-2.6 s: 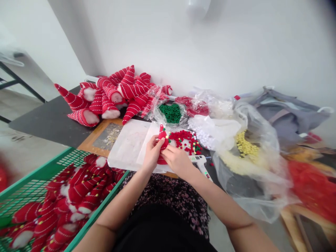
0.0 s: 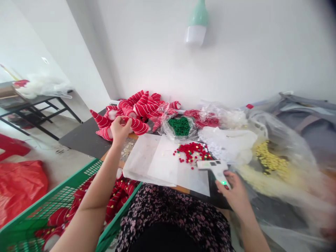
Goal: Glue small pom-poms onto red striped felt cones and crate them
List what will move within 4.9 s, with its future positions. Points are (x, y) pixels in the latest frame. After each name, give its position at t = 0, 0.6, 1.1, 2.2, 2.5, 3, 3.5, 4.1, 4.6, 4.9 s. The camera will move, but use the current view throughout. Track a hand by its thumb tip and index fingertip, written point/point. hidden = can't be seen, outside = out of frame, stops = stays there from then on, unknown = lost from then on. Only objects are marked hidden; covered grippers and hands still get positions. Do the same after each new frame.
red striped felt cone: (136, 126) (172, 147) (175, 150) (177, 157) (177, 156) (178, 157) (177, 156) (177, 156) (173, 155) (173, 156)
white hot glue gun: (216, 169) (233, 176) (225, 174) (205, 182) (211, 181) (203, 176) (209, 172) (204, 172) (196, 174) (190, 176)
left hand: (132, 120)/(129, 121) (166, 129)/(164, 132) (173, 136)/(173, 137) (178, 141)/(177, 142) (178, 140)/(178, 141) (178, 142)/(178, 142) (176, 139)/(178, 140) (177, 139)/(178, 139) stops
right hand: (215, 180)/(222, 175) (222, 178)/(220, 174) (220, 175)/(212, 174) (200, 186)/(202, 191) (204, 185)/(206, 187) (198, 180)/(199, 185) (205, 175)/(201, 183) (201, 175)/(199, 184) unknown

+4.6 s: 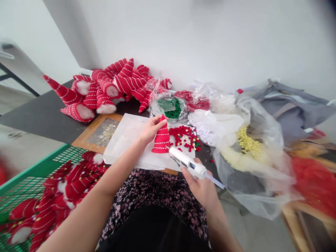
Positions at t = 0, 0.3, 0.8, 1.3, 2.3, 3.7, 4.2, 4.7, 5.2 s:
white hot glue gun: (186, 158) (178, 161) (182, 161) (180, 151) (192, 149) (193, 144) (187, 139) (201, 150) (202, 160)
left hand: (168, 121)/(167, 121) (169, 123)/(168, 122) (169, 122)/(168, 122) (169, 123)/(170, 123) (166, 120)/(169, 120) (166, 120)/(171, 122) (167, 128)/(172, 123) (165, 124)/(169, 120) (165, 122)/(168, 118)

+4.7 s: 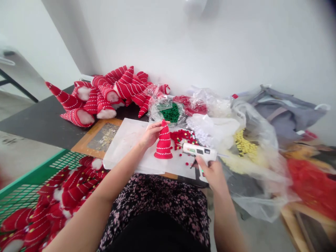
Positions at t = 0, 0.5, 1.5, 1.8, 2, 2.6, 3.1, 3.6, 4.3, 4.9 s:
white hot glue gun: (201, 153) (202, 164) (194, 152) stops
right hand: (194, 158)/(194, 162) (200, 168)/(206, 176) (185, 141)/(187, 141) (185, 139)/(187, 138) (183, 140)/(183, 138) (173, 136)/(170, 136) (170, 133)/(164, 133) (171, 135)/(167, 130) (172, 132)/(170, 131) (177, 144)/(174, 145)

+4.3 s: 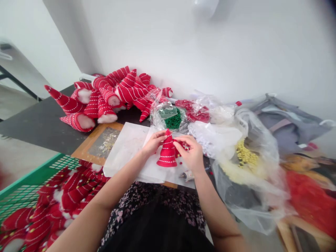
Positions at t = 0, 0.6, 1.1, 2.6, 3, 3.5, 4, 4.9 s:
small white pom-pom: hidden hidden hidden hidden hidden hidden (173, 146) (169, 153)
right hand: (175, 143)/(172, 142) (179, 154)/(175, 155) (182, 149)/(178, 148) (181, 123)/(177, 123) (186, 137)/(185, 138) (195, 143)/(192, 143) (173, 146)/(173, 148) (182, 142)/(179, 143)

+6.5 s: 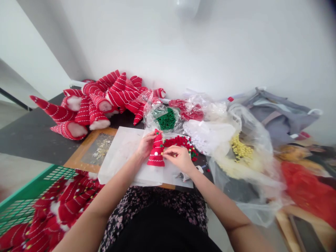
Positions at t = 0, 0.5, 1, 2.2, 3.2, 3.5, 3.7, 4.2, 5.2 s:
small white pom-pom: (156, 153) (158, 154) (158, 154) (163, 156) (163, 156) (160, 153) stops
right hand: (162, 153)/(164, 155) (164, 149)/(162, 148) (185, 144)/(182, 146) (187, 158)/(185, 161) (174, 151)/(172, 151) (166, 156)/(164, 156) (165, 156)/(163, 157) (163, 157)/(164, 154) (162, 158)/(167, 149)

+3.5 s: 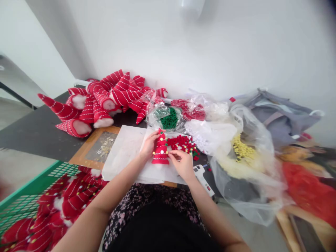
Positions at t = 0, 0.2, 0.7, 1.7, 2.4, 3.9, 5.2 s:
small green pom-pom: (162, 132) (162, 132) (161, 132) (160, 132) (160, 133) (169, 137) hidden
small white pom-pom: (162, 152) (162, 152) (163, 152) (163, 153) (164, 153) (166, 159) hidden
left hand: (161, 136)/(164, 132) (160, 135)/(163, 132) (159, 136)/(161, 132) (158, 135)/(161, 131) (158, 136)/(161, 131) (156, 162)/(153, 150) (74, 169)/(56, 164)
right hand: (168, 154)/(166, 155) (167, 155)/(165, 155) (165, 155)/(166, 153) (164, 156)/(169, 148) (167, 151)/(164, 142) (168, 147)/(167, 147) (193, 173)/(198, 172)

